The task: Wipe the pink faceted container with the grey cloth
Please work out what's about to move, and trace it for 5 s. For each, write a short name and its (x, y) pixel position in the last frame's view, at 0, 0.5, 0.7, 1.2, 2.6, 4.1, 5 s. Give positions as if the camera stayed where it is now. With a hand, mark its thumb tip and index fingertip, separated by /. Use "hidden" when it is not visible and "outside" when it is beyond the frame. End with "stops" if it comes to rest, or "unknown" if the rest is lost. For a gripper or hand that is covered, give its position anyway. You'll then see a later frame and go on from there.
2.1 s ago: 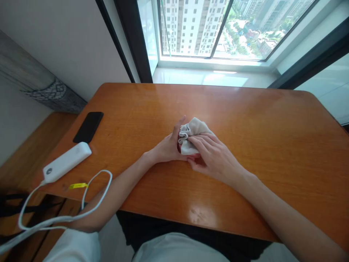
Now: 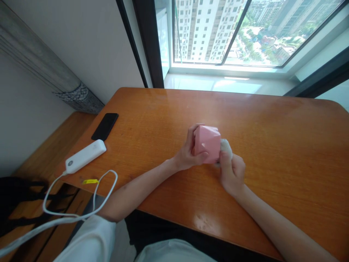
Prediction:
pink faceted container: (208, 144) (213, 156) (212, 154) (216, 160) (212, 161) (215, 156) (216, 157)
grey cloth: (226, 148) (232, 155) (229, 150) (235, 157) (229, 166) (228, 160) (227, 145)
left hand: (209, 160)/(202, 124) (212, 167)/(218, 138) (213, 170)/(215, 133) (211, 182)/(218, 139) (211, 171)/(224, 148) (218, 181)/(217, 140) (217, 182)/(219, 143)
right hand: (222, 150)/(217, 165) (229, 161)/(223, 179) (231, 152)/(224, 174) (235, 159)/(227, 180) (228, 172)/(226, 187) (231, 138)/(222, 159) (233, 143)/(226, 165)

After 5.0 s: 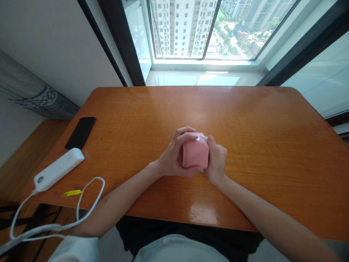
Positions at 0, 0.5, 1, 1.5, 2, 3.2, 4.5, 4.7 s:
grey cloth: (204, 138) (206, 167) (207, 167) (203, 153) (206, 157) (203, 154) (206, 155) (207, 171)
left hand: (198, 175)/(196, 137) (199, 174)/(205, 153) (202, 173)/(197, 138) (184, 145)/(192, 127) (188, 156)/(197, 131) (188, 144)/(199, 134) (192, 151)/(199, 133) (202, 177)/(197, 137)
right hand: (208, 136)/(206, 158) (204, 129)/(199, 147) (206, 129)/(202, 150) (208, 138)/(206, 163) (206, 160)/(205, 175) (200, 158)/(206, 170) (204, 160)/(204, 174) (208, 131)/(205, 152)

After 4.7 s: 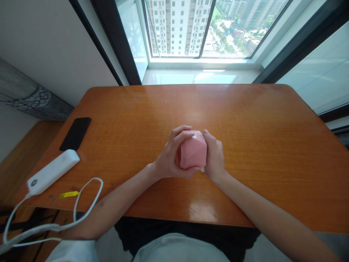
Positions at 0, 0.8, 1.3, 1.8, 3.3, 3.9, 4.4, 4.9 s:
grey cloth: (203, 169) (203, 169) (203, 169) (202, 147) (204, 169) (204, 165) (201, 169) (200, 154)
left hand: (198, 175)/(192, 135) (199, 175)/(197, 144) (195, 191)/(197, 150) (191, 168)/(190, 132) (199, 174)/(200, 145) (198, 175)/(202, 154) (196, 171)/(189, 132) (188, 157)/(192, 131)
right hand: (203, 129)/(201, 150) (203, 129)/(202, 150) (199, 128)/(193, 148) (206, 141)/(204, 164) (203, 127)/(197, 145) (199, 125)/(191, 142) (206, 129)/(201, 154) (203, 149)/(202, 169)

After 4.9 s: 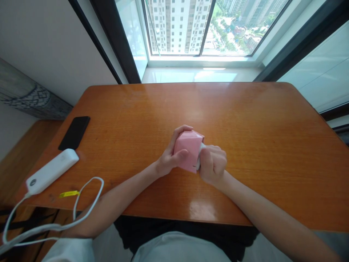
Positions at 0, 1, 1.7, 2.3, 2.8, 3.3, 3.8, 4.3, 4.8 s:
pink faceted container: (189, 151) (193, 153) (190, 150) (191, 150) (195, 152) (196, 151) (192, 148) stops
grey cloth: (200, 153) hidden (199, 152) (204, 162) (207, 169) (208, 169) (206, 153) (200, 152) (201, 160)
left hand: (189, 157)/(192, 129) (197, 181)/(194, 141) (190, 156)/(193, 130) (198, 173)/(194, 136) (200, 176)/(201, 155) (200, 176)/(201, 151) (198, 173)/(194, 136) (192, 160)/(194, 132) (195, 161)/(195, 131)

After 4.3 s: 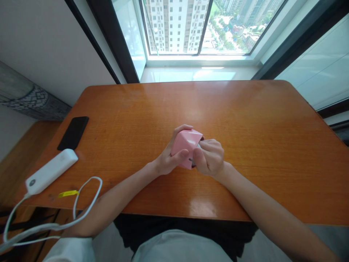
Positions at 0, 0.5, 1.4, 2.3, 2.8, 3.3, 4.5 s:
pink faceted container: (187, 148) (188, 148) (190, 149) (193, 150) (193, 152) (191, 148) (187, 146)
grey cloth: (197, 149) (198, 157) (204, 146) (203, 169) (207, 167) (200, 167) (195, 149)
left hand: (189, 157)/(192, 130) (192, 159)/(192, 129) (193, 177)/(187, 129) (196, 176)/(194, 140) (195, 178)/(199, 152) (196, 172)/(190, 134) (185, 141)/(197, 133)
right hand: (195, 149)/(201, 165) (201, 140)/(201, 159) (202, 125)/(200, 151) (205, 125)/(197, 147) (199, 123)/(190, 141) (203, 127)/(198, 149) (194, 146)/(198, 161)

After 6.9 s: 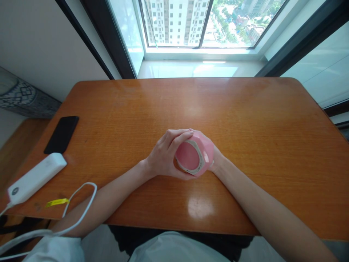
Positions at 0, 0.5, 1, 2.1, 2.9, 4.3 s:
pink faceted container: (194, 153) (194, 150) (193, 148) (192, 151) (194, 148) (187, 153)
left hand: (195, 178)/(193, 134) (203, 176)/(188, 127) (201, 171)/(187, 125) (197, 175)/(189, 126) (194, 180)/(194, 133) (190, 174)/(186, 135)

